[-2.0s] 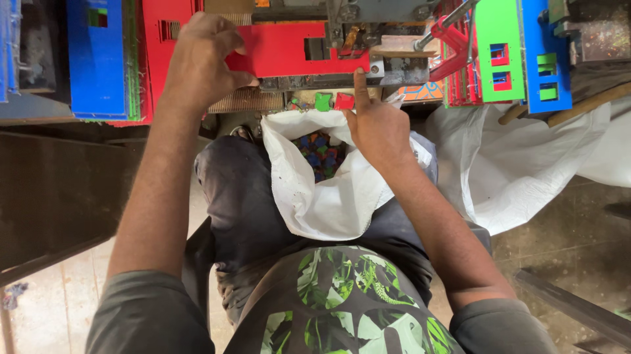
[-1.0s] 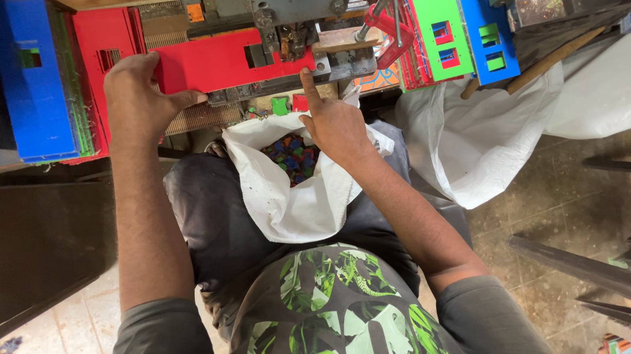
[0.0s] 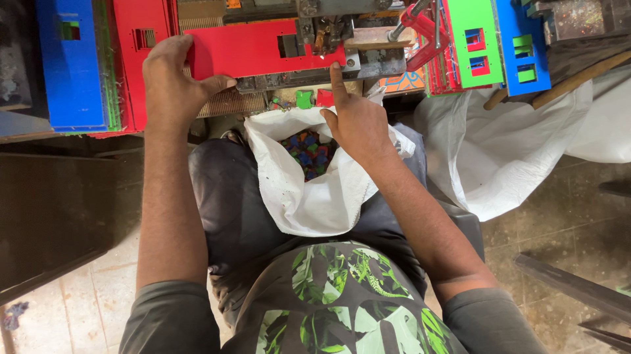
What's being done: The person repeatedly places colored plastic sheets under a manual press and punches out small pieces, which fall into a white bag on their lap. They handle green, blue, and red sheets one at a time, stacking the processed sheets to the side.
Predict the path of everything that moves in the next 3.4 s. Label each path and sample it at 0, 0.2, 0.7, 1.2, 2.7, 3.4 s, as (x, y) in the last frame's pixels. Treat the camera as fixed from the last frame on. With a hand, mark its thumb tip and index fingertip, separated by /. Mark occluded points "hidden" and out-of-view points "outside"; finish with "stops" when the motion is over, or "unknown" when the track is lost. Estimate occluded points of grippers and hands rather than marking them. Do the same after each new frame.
red plastic sheet: (261, 48) (261, 49) (263, 56) (263, 140) (463, 34) (463, 34)
red plastic sheet: (136, 59) (136, 59) (136, 59) (136, 59) (233, 81) (233, 62)
left hand: (231, 84)/(190, 40) (231, 84)/(191, 39) (200, 66)/(186, 39) (208, 143)/(197, 105) (197, 124)/(181, 80) (197, 95)/(175, 37)
right hand: (323, 115)/(340, 62) (322, 115)/(340, 62) (323, 116)/(338, 68) (320, 173)/(323, 113) (395, 99)/(399, 81) (305, 124)/(304, 77)

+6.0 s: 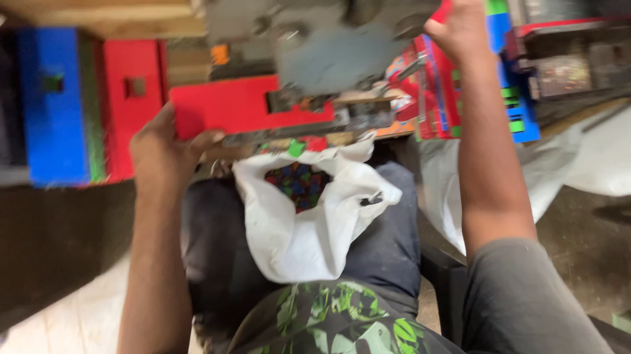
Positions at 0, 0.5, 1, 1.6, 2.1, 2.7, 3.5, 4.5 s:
red plastic sheet: (456, 54) (450, 42) (440, 76) (440, 76) (440, 76) hidden hidden hidden
red plastic sheet: (248, 104) (250, 91) (246, 94) (296, 215) (476, 87) (455, 72) stops
red plastic sheet: (133, 103) (133, 103) (133, 103) (133, 103) (135, 102) (153, 143) (207, 112) (241, 93)
left hand: (224, 134)/(170, 106) (224, 120)/(178, 107) (197, 108)/(188, 103) (181, 169)/(169, 178) (162, 134)/(104, 126) (138, 205)/(80, 159) (179, 146)/(163, 87) (224, 125)/(174, 112)
right hand: (424, 23)/(439, 0) (432, 63)/(449, 24) (375, 146)/(384, 145) (326, 263)/(322, 206) (453, 125)/(483, 126) (457, 70)/(486, 61) (276, 175)/(274, 127) (307, 171)/(326, 111)

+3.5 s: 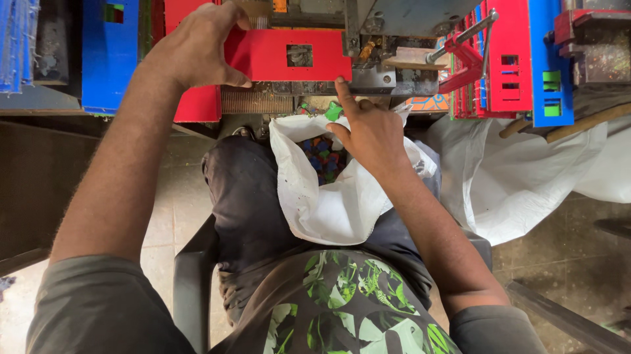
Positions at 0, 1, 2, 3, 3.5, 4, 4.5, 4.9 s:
red plastic sheet: (276, 55) (310, 42) (309, 43) (305, 44) (293, 57) (293, 135) (574, 109) (518, 40)
red plastic sheet: (192, 59) (192, 59) (192, 59) (192, 59) (192, 59) (192, 59) (190, 40) (189, 48)
left hand: (244, 86)/(240, 22) (285, 75)/(242, 53) (282, 74)/(241, 57) (278, 70)/(237, 45) (228, 62)/(232, 55) (228, 136)/(227, 116) (214, 78)/(168, 52) (200, 97)/(150, 66)
right hand: (330, 129)/(339, 79) (355, 132)/(390, 71) (353, 131)/(387, 68) (350, 129)/(384, 67) (352, 132)/(370, 79) (336, 177)/(344, 111) (535, 163)/outside (492, 66)/(576, 32)

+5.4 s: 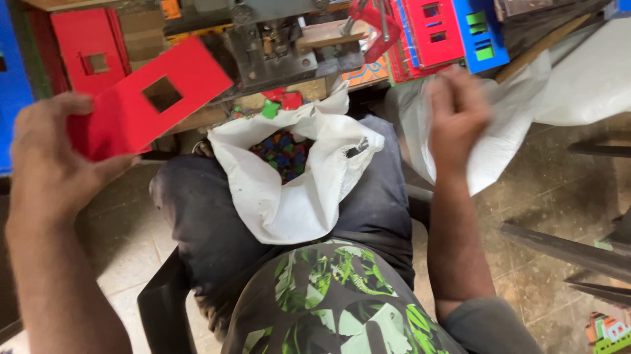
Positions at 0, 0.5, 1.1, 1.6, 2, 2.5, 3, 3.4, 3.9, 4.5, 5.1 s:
red plastic sheet: (150, 101) (176, 82) (206, 62) (218, 50) (215, 55) (215, 55) (215, 54) (216, 54) (214, 58) (237, 147) (452, 79)
red plastic sheet: (91, 57) (91, 57) (91, 57) (91, 57) (91, 57) (91, 57) (91, 57) (91, 57) (91, 57) (91, 57) (102, 86)
left hand: (134, 157)/(87, 107) (147, 131)/(115, 81) (176, 105)/(168, 63) (200, 95)/(164, 57) (193, 97)/(156, 63) (190, 103)/(151, 69) (200, 92)/(125, 44) (204, 92)/(133, 48) (196, 87)/(147, 55) (172, 142)/(151, 109) (143, 118)/(84, 108)
right hand: (438, 83)/(442, 76) (274, 124)/(269, 87) (284, 112)/(278, 74) (301, 103)/(301, 61) (307, 104)/(302, 61) (304, 104)/(298, 60) (301, 113)/(295, 64) (299, 114)/(297, 62) (297, 110)/(289, 64) (303, 170)/(298, 115) (437, 133)/(461, 114)

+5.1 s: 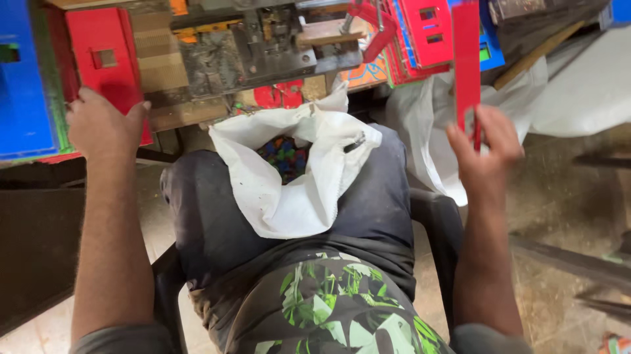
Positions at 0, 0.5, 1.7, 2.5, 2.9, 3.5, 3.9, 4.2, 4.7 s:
red plastic sheet: (466, 71) (441, 9) (447, 16) stops
red plastic sheet: (107, 75) (108, 77) (194, 60) (231, 46) (229, 45) (231, 46) (229, 46) (227, 50) (218, 50)
left hand: (147, 109)/(88, 97) (136, 124)/(72, 103) (161, 97)/(112, 44) (207, 82)/(155, 66) (211, 79)/(157, 74) (210, 80)/(159, 75) (209, 80)/(157, 70) (209, 85)/(143, 57) (203, 89)/(133, 55)
right hand: (449, 127)/(474, 108) (422, 27)/(456, 15) (279, 115)/(274, 70) (318, 121)/(316, 99) (307, 132)/(282, 99) (277, 105)/(290, 73) (302, 155)/(297, 130) (312, 94)/(319, 68) (311, 73)/(316, 53)

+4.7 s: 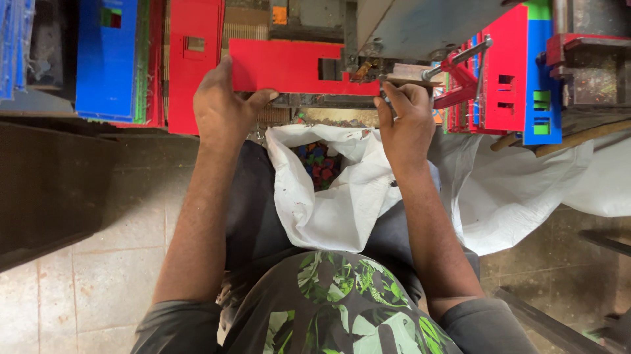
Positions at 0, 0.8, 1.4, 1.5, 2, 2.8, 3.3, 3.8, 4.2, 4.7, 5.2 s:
red plastic sheet: (302, 68) (269, 125) (454, 170) (550, 156) (509, 70) (526, 86) stops
red plastic sheet: (193, 64) (193, 64) (193, 64) (208, 70) (200, 72) (299, 105) (296, 80) (323, 78) (329, 77) (322, 73) (322, 72)
left hand: (276, 98)/(227, 58) (203, 136)/(201, 125) (230, 104)/(192, 87) (216, 102)/(167, 80) (206, 108)/(158, 89) (237, 132)/(227, 84) (245, 101)/(246, 66) (277, 99)/(276, 70) (279, 101)/(266, 78) (274, 101)/(260, 80) (270, 95)/(239, 53)
right hand: (377, 103)/(385, 87) (345, 161)/(365, 124) (449, 228)/(480, 190) (497, 213)/(532, 189) (476, 95)/(507, 92) (355, 147)/(361, 121) (340, 133)/(345, 100) (363, 129)/(374, 94) (583, 231)/(597, 236) (618, 336)/(621, 344) (628, 323)/(628, 331)

